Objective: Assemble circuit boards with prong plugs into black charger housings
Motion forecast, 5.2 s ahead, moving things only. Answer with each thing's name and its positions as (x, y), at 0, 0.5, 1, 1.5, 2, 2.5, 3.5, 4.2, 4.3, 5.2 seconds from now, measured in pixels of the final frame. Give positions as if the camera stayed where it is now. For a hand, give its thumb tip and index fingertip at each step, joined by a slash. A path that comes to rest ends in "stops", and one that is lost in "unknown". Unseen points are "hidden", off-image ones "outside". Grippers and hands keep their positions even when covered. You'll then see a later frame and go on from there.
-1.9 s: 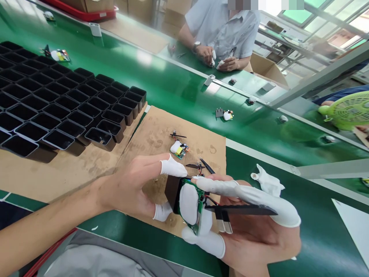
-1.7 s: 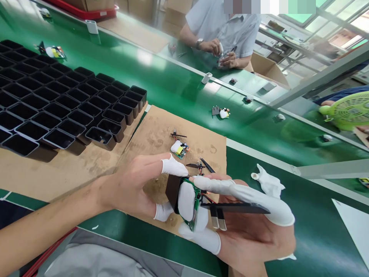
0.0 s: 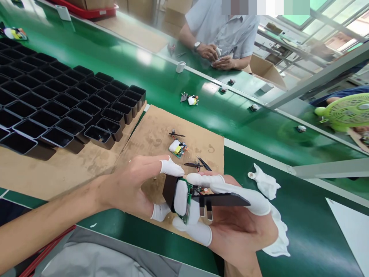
black charger housing: (170, 192) (169, 197) (137, 257) outside outside outside outside outside outside outside
circuit board with black prong plug: (186, 200) (186, 204) outside hidden hidden hidden outside outside outside outside
left hand: (175, 210)/(186, 177) (172, 219)/(187, 182) outside/(150, 238) outside outside outside outside outside outside outside
right hand: (175, 220)/(213, 185) (174, 224)/(213, 187) outside/(192, 209) unknown

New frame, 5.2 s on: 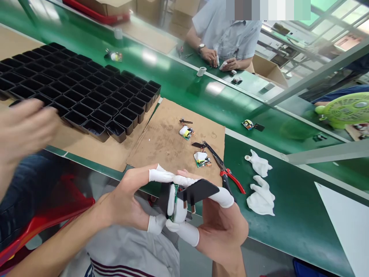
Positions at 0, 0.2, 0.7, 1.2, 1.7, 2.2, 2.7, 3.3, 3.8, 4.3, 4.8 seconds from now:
black charger housing: (166, 199) (164, 197) (164, 199) (165, 193) (165, 189) (164, 181) (163, 173) (175, 177) (172, 178) (172, 174) (161, 155)
circuit board with black prong plug: (176, 203) (174, 201) (171, 202) (169, 195) (169, 190) (168, 183) (169, 174) (183, 165) (171, 160) (175, 156) (158, 142)
left hand: (169, 213)/(180, 182) (171, 215)/(178, 181) (169, 215)/(176, 183) (171, 208)/(176, 178) (167, 200)/(172, 176) (161, 192)/(169, 168) (160, 180)/(165, 160) (169, 184)/(174, 170) (176, 191)/(164, 181) (180, 186)/(171, 169) (169, 169)/(155, 153)
right hand: (169, 218)/(194, 184) (167, 217)/(185, 181) (161, 219)/(174, 184) (171, 198)/(176, 172) (160, 197)/(172, 172) (164, 187)/(173, 169) (162, 185)/(170, 175) (174, 180)/(170, 168) (170, 177)/(168, 171) (178, 173)/(173, 168) (208, 156)/(205, 152)

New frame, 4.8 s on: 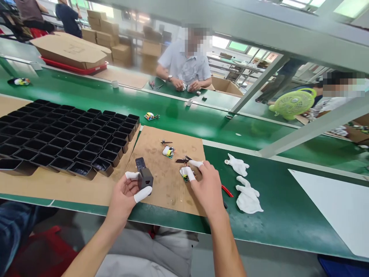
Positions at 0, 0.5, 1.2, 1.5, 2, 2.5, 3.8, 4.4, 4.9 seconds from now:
black charger housing: (145, 178) (149, 188) (145, 187) (146, 191) (146, 193) (145, 193) (146, 192) (149, 195) (149, 195)
circuit board with black prong plug: (141, 167) (146, 173) (143, 173) (141, 176) (137, 174) (133, 174) (136, 173) (145, 178) (140, 176)
black tweezers: (194, 162) (196, 164) (173, 201) (173, 210) (171, 209) (169, 213) (172, 213) (177, 218) (175, 216)
left hand: (154, 190)/(140, 178) (153, 197)/(141, 184) (153, 196)/(140, 182) (153, 201)/(139, 186) (154, 202)/(139, 188) (152, 198)/(140, 187) (151, 197)/(140, 186) (155, 203)/(143, 189) (155, 203)/(143, 190)
right hand: (188, 169)/(185, 166) (199, 167)/(196, 164) (171, 199)/(163, 194) (170, 204)/(161, 200) (172, 204)/(163, 211) (167, 202)/(161, 213) (170, 205)/(158, 201) (173, 207)/(163, 205) (171, 205)/(160, 203)

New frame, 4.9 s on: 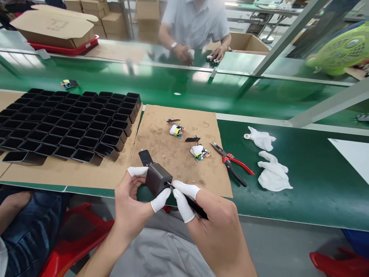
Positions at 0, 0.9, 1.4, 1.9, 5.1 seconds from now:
circuit board with black prong plug: (146, 159) (140, 159) (138, 158) (141, 158) hidden
black tweezers: (189, 201) (185, 201) (183, 201) (185, 202) (203, 180)
right hand: (183, 189)/(170, 188) (178, 190)/(166, 184) (176, 189)/(163, 179) (177, 190)/(163, 180) unknown

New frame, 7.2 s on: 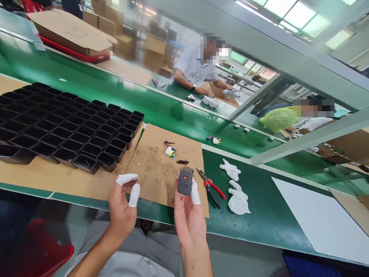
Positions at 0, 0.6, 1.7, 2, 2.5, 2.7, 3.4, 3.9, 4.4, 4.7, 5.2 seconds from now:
black charger housing: (185, 182) (161, 200) (152, 205) (159, 189) (156, 187) (161, 182) (152, 196) (157, 179) (173, 132) (174, 117) (164, 109)
circuit board with black prong plug: hidden hidden (157, 199) (158, 186) (161, 186) (162, 186) (166, 186) (168, 174) hidden hidden hidden
left hand: (136, 182)/(135, 179) (157, 208)/(154, 185) (153, 208)/(152, 190) (150, 194)/(150, 180) (151, 200)/(149, 179) (149, 202)/(142, 175) (163, 214)/(157, 184) (166, 182)/(157, 165) (173, 141)/(169, 127) (181, 143)/(175, 133) (179, 145)/(182, 143)
right hand: (193, 184)/(187, 173) (166, 206)/(177, 194) (161, 212)/(160, 201) (162, 199)/(156, 189) (163, 184)/(164, 177) (169, 180)/(163, 178) (169, 167)/(168, 182) (178, 163)/(177, 156) (178, 121)/(178, 122) (175, 103)/(176, 104) (215, 140)/(188, 129)

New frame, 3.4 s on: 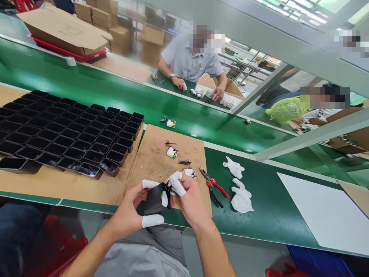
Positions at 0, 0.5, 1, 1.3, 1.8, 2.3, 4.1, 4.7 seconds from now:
black charger housing: (155, 200) (158, 183) (173, 134) (174, 117) (162, 113) stops
circuit board with black prong plug: (166, 194) (168, 179) hidden hidden hidden hidden hidden hidden
black charger housing: (109, 168) (109, 168) (109, 168) (109, 168) (109, 168) (109, 168) (109, 168) (142, 182)
left hand: (165, 220)/(159, 189) (167, 187)/(158, 170) (173, 143)/(168, 129) (181, 145)/(176, 135) (179, 149)/(181, 147) (182, 196)/(186, 199) unknown
right hand: (168, 176)/(168, 188) (177, 170)/(176, 161) (177, 123)/(178, 124) (174, 103)/(175, 103) (214, 147)/(187, 133) (211, 195)/(187, 177) (203, 176)/(208, 177) (188, 170)/(190, 169)

